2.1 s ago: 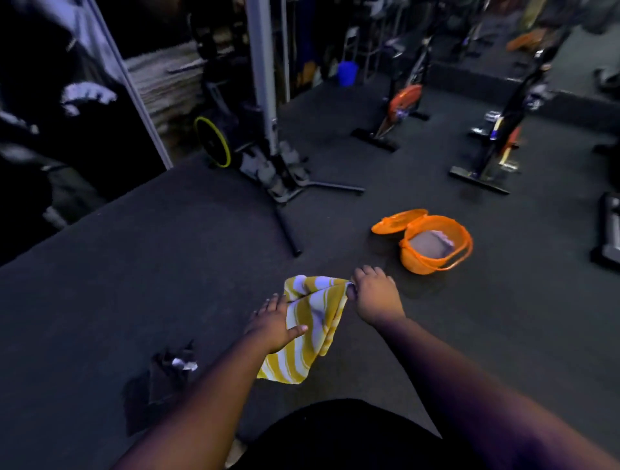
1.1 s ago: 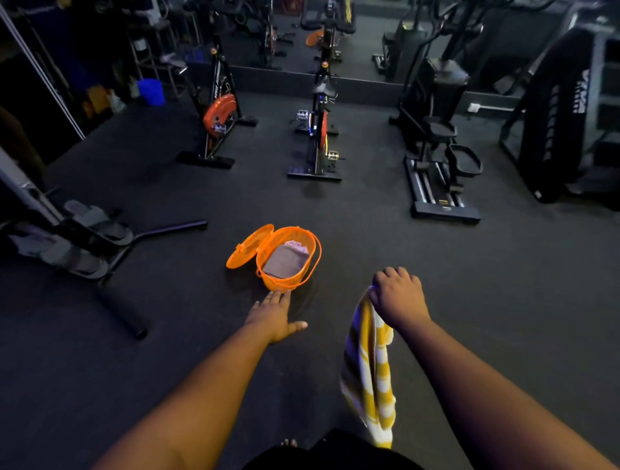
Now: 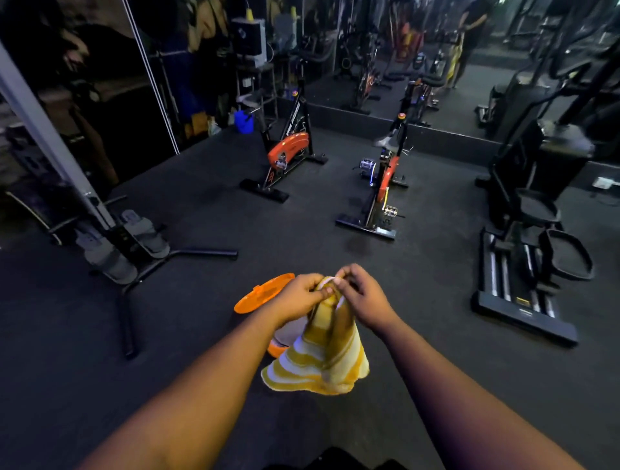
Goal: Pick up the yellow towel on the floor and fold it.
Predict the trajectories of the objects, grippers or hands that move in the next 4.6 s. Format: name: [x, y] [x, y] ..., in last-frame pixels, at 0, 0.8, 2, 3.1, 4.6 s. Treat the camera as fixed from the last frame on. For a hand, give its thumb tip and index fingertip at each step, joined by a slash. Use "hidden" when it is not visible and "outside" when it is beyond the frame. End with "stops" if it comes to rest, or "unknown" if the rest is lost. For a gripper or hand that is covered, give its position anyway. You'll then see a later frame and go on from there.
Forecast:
yellow and white striped towel: [322, 349] [347, 285] [343, 286] [305, 298] [302, 311]
left hand: [331, 291]/[329, 294] [317, 259]/[299, 265] [335, 284]/[317, 268] [251, 263]/[249, 275] [213, 273]/[185, 291]
right hand: [334, 283]/[337, 282] [360, 201]/[366, 215] [317, 216]/[313, 221] [352, 225]/[349, 229] [362, 227]/[366, 233]

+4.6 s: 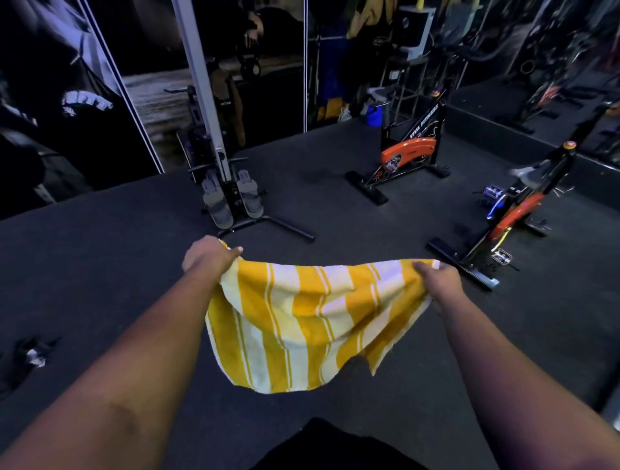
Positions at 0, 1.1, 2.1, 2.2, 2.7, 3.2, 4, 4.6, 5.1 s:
yellow and white striped towel: [308, 320] [329, 322] [310, 345] [314, 339] [334, 318] [311, 339] [319, 338] [300, 312] [293, 300]
left hand: [243, 248]/[217, 254] [241, 249]/[233, 266] [307, 267]/[300, 258] [290, 278]/[288, 266] [284, 258]/[285, 271] [273, 269]/[270, 281] [324, 299]/[316, 287] [290, 238]/[295, 241] [251, 235]/[256, 235]
right hand: [415, 263]/[418, 271] [420, 278]/[429, 281] [328, 299]/[335, 302] [345, 292]/[353, 299] [356, 281]/[368, 287] [371, 290]/[375, 294] [319, 281]/[315, 286] [332, 299]/[332, 281] [354, 277]/[361, 274]

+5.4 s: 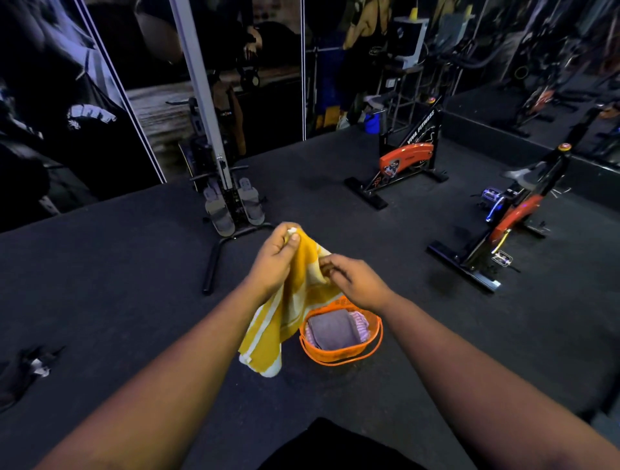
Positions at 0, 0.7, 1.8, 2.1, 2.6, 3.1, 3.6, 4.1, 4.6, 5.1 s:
yellow and white striped towel: [289, 298] [315, 288] [319, 276] [340, 268] [330, 280] [321, 310] [328, 287] [338, 275] [335, 295] [303, 289]
left hand: [295, 235]/[301, 233] [232, 233]/[237, 233] [249, 202]/[254, 202] [285, 237]/[287, 231] [299, 261]/[297, 261] [282, 249]/[257, 244] [297, 287]/[299, 246] [304, 243]/[296, 231] [319, 230]/[309, 229] [292, 226]/[280, 227]
right hand: [330, 273]/[320, 268] [368, 251]/[367, 246] [382, 223]/[398, 230] [401, 196]/[394, 200] [369, 245]/[364, 241] [368, 263]/[389, 256] [369, 290]/[369, 262] [383, 245]/[395, 239] [379, 244]/[398, 232] [355, 267]/[351, 270]

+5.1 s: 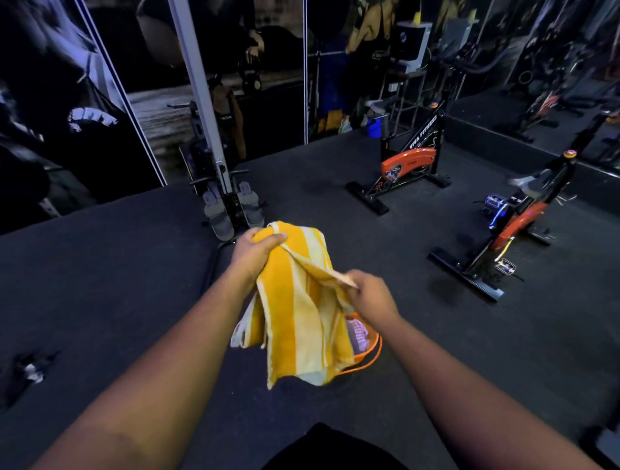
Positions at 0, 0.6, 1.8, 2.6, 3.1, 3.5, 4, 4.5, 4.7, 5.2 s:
yellow and white striped towel: [295, 305] [323, 333] [299, 251] [312, 296] [338, 303] [342, 312] [309, 334] [297, 331] [309, 323] [310, 284]
left hand: [285, 239]/[273, 240] [326, 233]/[322, 230] [259, 145]/[258, 154] [330, 177]/[326, 172] [317, 196]/[316, 208] [305, 204]/[305, 210] [327, 237]/[329, 240] [334, 243]/[334, 239] [328, 242]/[329, 233] [264, 181]/[272, 179]
right hand: [350, 283]/[346, 285] [332, 236]/[343, 229] [389, 210]/[401, 223] [323, 200]/[336, 200] [328, 215]/[341, 221] [359, 215]/[360, 220] [339, 228]/[349, 219] [329, 235]/[330, 223] [330, 234]/[332, 219] [355, 276]/[366, 272]

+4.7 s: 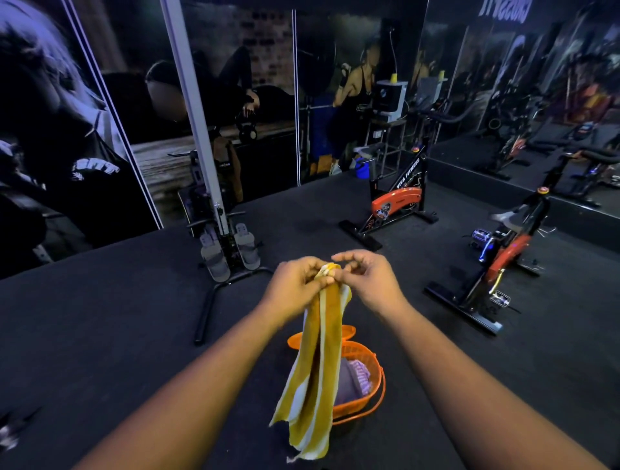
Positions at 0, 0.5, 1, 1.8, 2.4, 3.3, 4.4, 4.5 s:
yellow and white striped towel: [315, 360] [314, 321] [297, 326] [292, 344] [301, 325] [323, 295] [341, 318] [339, 320]
left hand: [330, 280]/[330, 272] [269, 225]/[277, 224] [278, 214]/[285, 209] [305, 232]/[313, 229] [238, 225]/[245, 223] [312, 214]/[299, 185] [328, 323]/[324, 309] [320, 310]/[321, 302]
right hand: [331, 272]/[333, 258] [357, 312]/[366, 308] [336, 307]/[339, 283] [310, 271]/[310, 261] [368, 264]/[380, 269] [385, 179]/[398, 183] [353, 221]/[354, 230] [356, 218]/[355, 232]

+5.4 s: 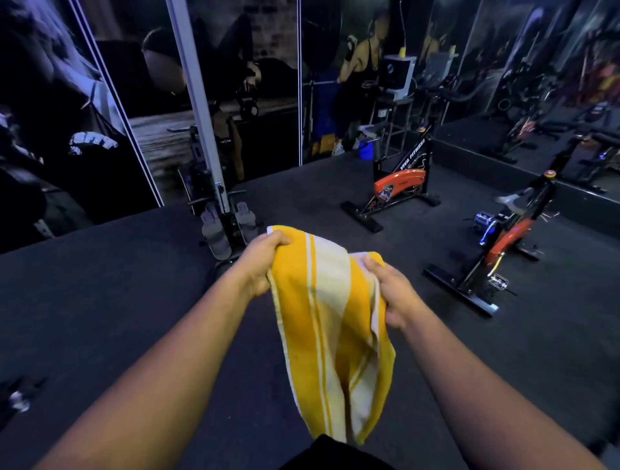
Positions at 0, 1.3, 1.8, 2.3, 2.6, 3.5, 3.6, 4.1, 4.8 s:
yellow and white striped towel: [331, 325] [320, 315] [328, 309] [327, 291] [325, 273] [320, 268] [302, 266] [342, 267] [313, 310]
left hand: [291, 238]/[292, 241] [266, 244]/[264, 251] [276, 263]/[267, 231] [271, 241]/[264, 236] [262, 201]/[265, 198] [258, 172]/[267, 174] [260, 166]/[270, 170] [298, 265]/[303, 258] [269, 284]/[257, 299]
right hand: [362, 260]/[350, 263] [381, 257]/[385, 270] [390, 263]/[400, 240] [400, 242]/[401, 237] [410, 211]/[410, 212] [375, 244]/[367, 239] [344, 279]/[347, 260] [374, 187]/[364, 188] [364, 298]/[363, 296]

